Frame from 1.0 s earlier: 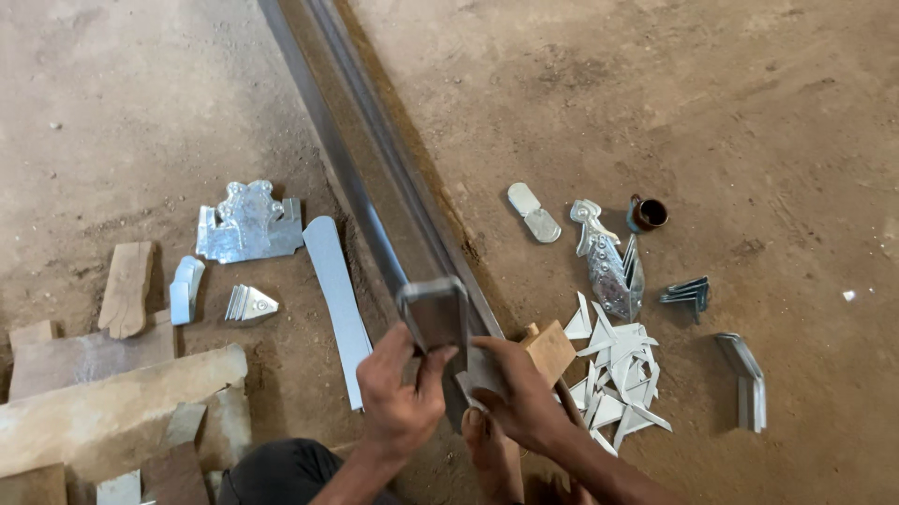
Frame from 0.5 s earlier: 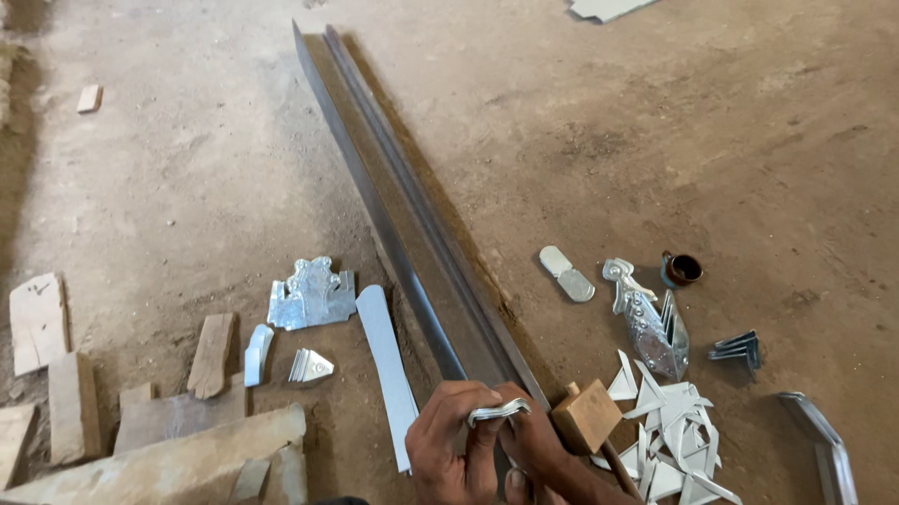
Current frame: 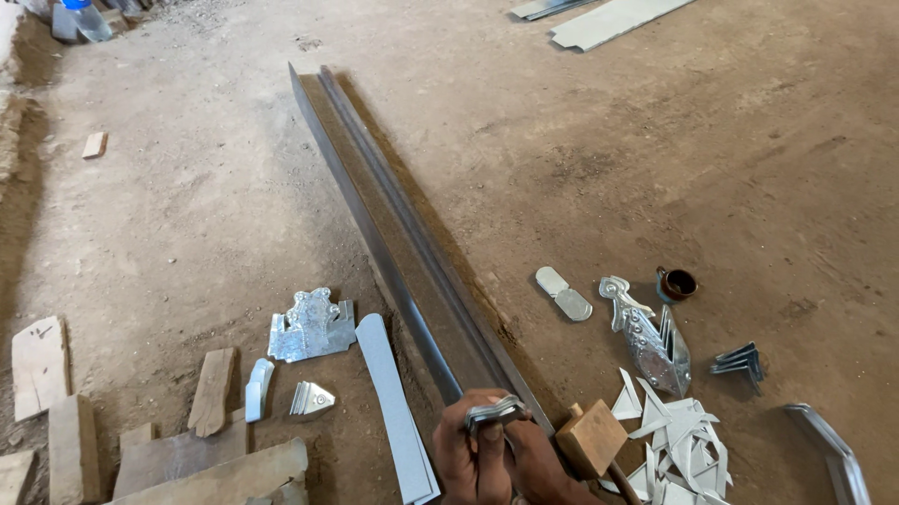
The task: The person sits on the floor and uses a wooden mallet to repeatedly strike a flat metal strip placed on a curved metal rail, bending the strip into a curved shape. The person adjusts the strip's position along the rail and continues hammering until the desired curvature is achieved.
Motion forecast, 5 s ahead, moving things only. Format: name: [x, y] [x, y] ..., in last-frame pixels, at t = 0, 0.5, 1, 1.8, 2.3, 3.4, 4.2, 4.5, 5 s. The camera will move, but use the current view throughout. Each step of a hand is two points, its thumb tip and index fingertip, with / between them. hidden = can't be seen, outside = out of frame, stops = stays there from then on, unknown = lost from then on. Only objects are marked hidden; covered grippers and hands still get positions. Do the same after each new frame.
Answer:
long channel-shaped metal strip stack: [494, 418] [427, 451] [335, 490] [379, 459] [378, 459] [380, 456] [379, 455] [379, 456] [370, 474]
wooden mallet: [593, 440] [593, 440] [600, 451] [539, 378] [513, 377] [519, 368] [586, 324] [562, 330] [595, 394]
left hand: [493, 414]/[497, 399] [458, 446]/[467, 439] [418, 440]/[423, 443] [441, 424]/[455, 394] [439, 423]/[455, 397] [442, 419]/[459, 388] [442, 419]/[459, 392] [443, 419]/[461, 389] [457, 442]/[488, 415]
right hand: [489, 438]/[486, 430] [566, 467]/[568, 438] outside/[646, 497] [606, 466]/[601, 477] [577, 466]/[562, 472] [607, 461]/[626, 467] [621, 441]/[616, 461] [612, 436]/[604, 464] [644, 474]/[659, 476]

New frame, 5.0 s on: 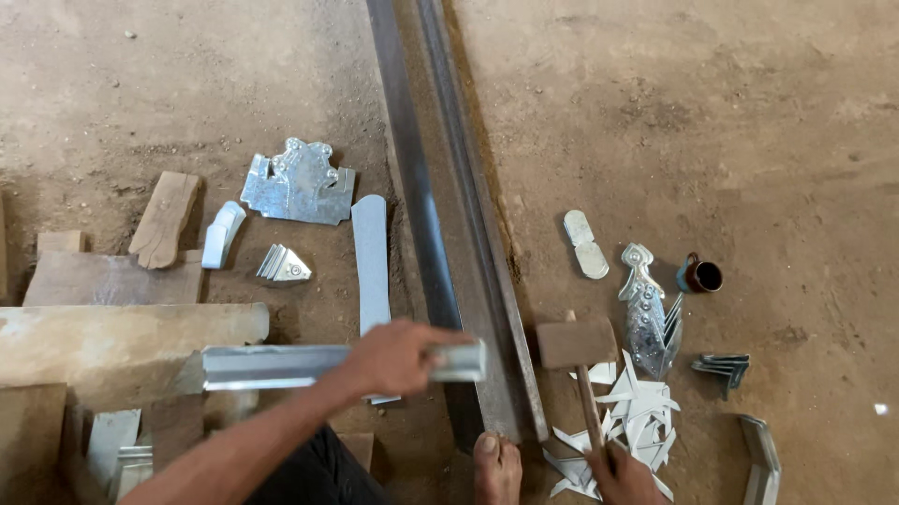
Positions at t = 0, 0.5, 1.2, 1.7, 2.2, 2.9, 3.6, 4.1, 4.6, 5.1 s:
long channel-shaped metal strip stack: [337, 365] [338, 340] [343, 344] [337, 374] [372, 445] [403, 344] [403, 341] [402, 341] [395, 341] [406, 334]
wooden mallet: [577, 352] [582, 362] [629, 288] [584, 387] [582, 390] [582, 390] [582, 390] [562, 357] [576, 381] [506, 270]
left hand: [438, 360]/[477, 344] [427, 327]/[448, 304] [418, 331]/[438, 308] [433, 373]/[465, 354] [484, 434]/[492, 423] [424, 342]/[438, 316] [426, 340]/[434, 322] [428, 340]/[442, 316] stops
right hand: [590, 432]/[600, 436] [577, 429]/[598, 408] [584, 388]/[572, 405] [582, 460]/[605, 426] [527, 412]/[524, 427] [508, 308]/[501, 317] [564, 448]/[598, 429] [574, 469]/[580, 458] [544, 434]/[556, 427] [573, 392]/[580, 386]

